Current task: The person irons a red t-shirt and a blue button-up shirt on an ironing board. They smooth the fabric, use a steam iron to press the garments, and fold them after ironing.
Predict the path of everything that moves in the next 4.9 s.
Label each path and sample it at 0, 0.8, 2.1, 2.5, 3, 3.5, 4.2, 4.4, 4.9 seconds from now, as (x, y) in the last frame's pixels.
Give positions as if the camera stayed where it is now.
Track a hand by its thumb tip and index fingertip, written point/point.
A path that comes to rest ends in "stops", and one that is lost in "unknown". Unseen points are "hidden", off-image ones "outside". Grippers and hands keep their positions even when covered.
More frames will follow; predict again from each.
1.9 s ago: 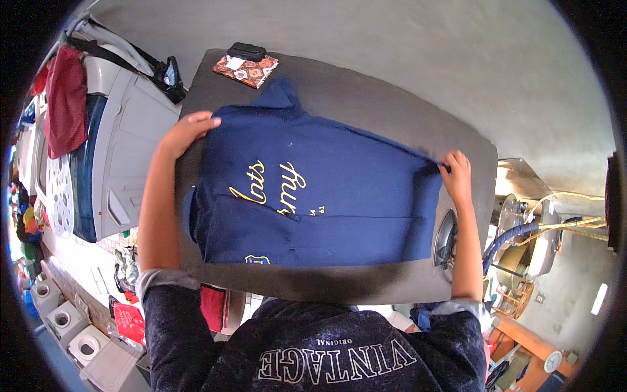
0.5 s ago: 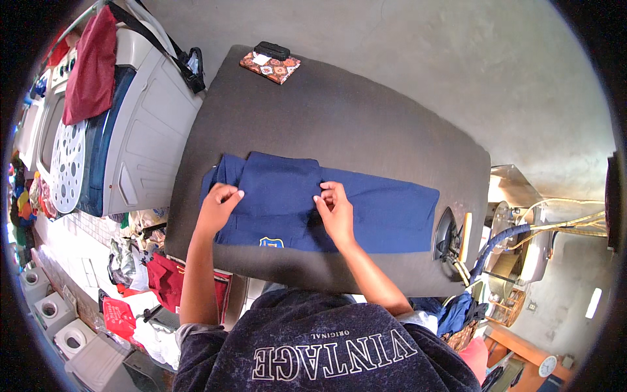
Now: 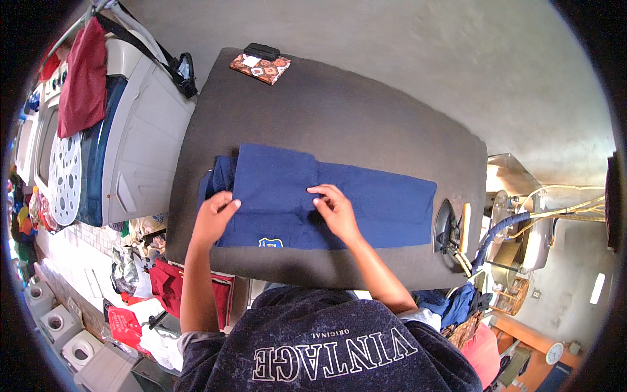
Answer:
left hand: (238, 202)/(235, 203) (221, 156)/(221, 159) (223, 173)/(220, 171) (237, 195)/(232, 199) (222, 172)/(215, 176) (218, 156)/(214, 151) (308, 210)/(311, 203) (326, 199)/(327, 189) (340, 192)/(348, 168)
right hand: (316, 202)/(311, 192) (307, 202)/(300, 194) (315, 166)/(324, 156) (311, 191)/(308, 181) (345, 198)/(345, 185) (395, 217)/(395, 209) (416, 225)/(415, 221) (414, 214)/(418, 206) (448, 213)/(461, 216)

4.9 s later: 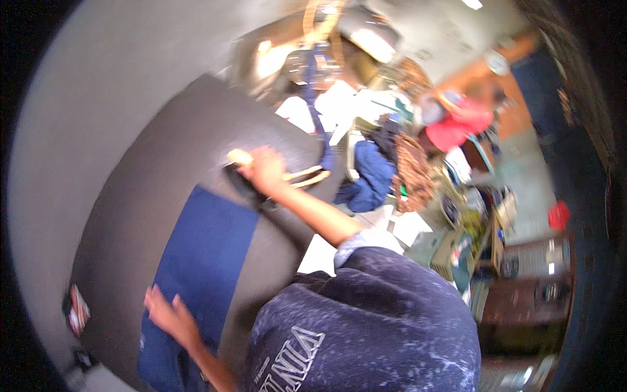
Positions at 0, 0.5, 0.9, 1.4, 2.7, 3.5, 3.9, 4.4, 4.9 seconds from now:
navy blue button-up shirt: (198, 274) (198, 274) (198, 274) (198, 274) (199, 281) (199, 295) (193, 300) (183, 308) (185, 307)
steam iron with yellow handle: (250, 178) (217, 226) (171, 286) (198, 243) (217, 206) stops
left hand: (172, 301)/(152, 289) (136, 373)/(133, 367) (140, 366)/(143, 367) (139, 363)/(139, 365) (202, 315)/(193, 301) (191, 317)/(169, 309) (192, 325)/(182, 321) (166, 360)/(160, 340) (176, 356)/(170, 353)
right hand: (241, 171)/(253, 154) (196, 227)/(198, 205) (159, 277)/(163, 258) (186, 233)/(194, 216) (199, 247)/(184, 210) (196, 278)/(179, 257) (194, 281)/(188, 273) (255, 316)/(248, 317) (216, 228)/(202, 205)

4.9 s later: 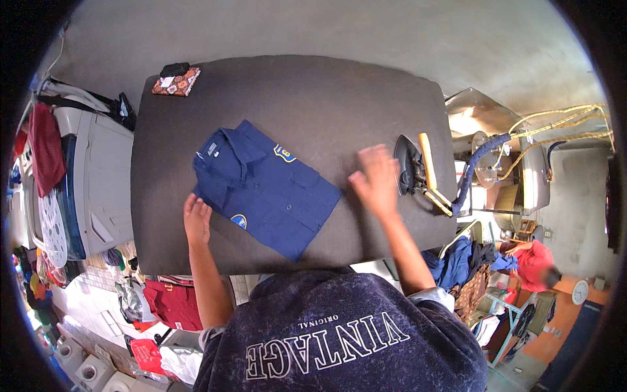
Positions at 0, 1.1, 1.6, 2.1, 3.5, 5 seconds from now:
navy blue button-up shirt: (266, 188) (266, 188) (266, 188) (266, 188) (262, 191) (182, 306)
steam iron with yellow handle: (413, 167) (270, 155) (350, 199) (250, 222) (404, 182) (404, 182)
left hand: (198, 200)/(195, 194) (268, 206)/(249, 189) (231, 216)/(225, 201) (202, 183)/(200, 184) (226, 190)/(221, 182) (167, 321)/(166, 319)
right hand: (360, 176)/(373, 152) (268, 138)/(284, 130) (352, 179)/(368, 177) (250, 224)/(263, 208) (335, 186)/(339, 182) (205, 282)/(206, 278)

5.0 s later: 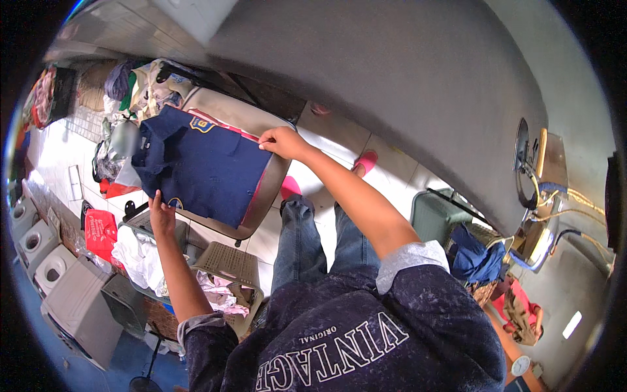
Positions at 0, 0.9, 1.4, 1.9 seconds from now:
left hand: (157, 191)/(156, 188) (214, 223)/(212, 222) (211, 210)/(214, 209) (274, 201)/(270, 208)
right hand: (260, 148)/(261, 143) (260, 149)/(260, 146) (351, 191)/(351, 191) (366, 271)/(363, 273)

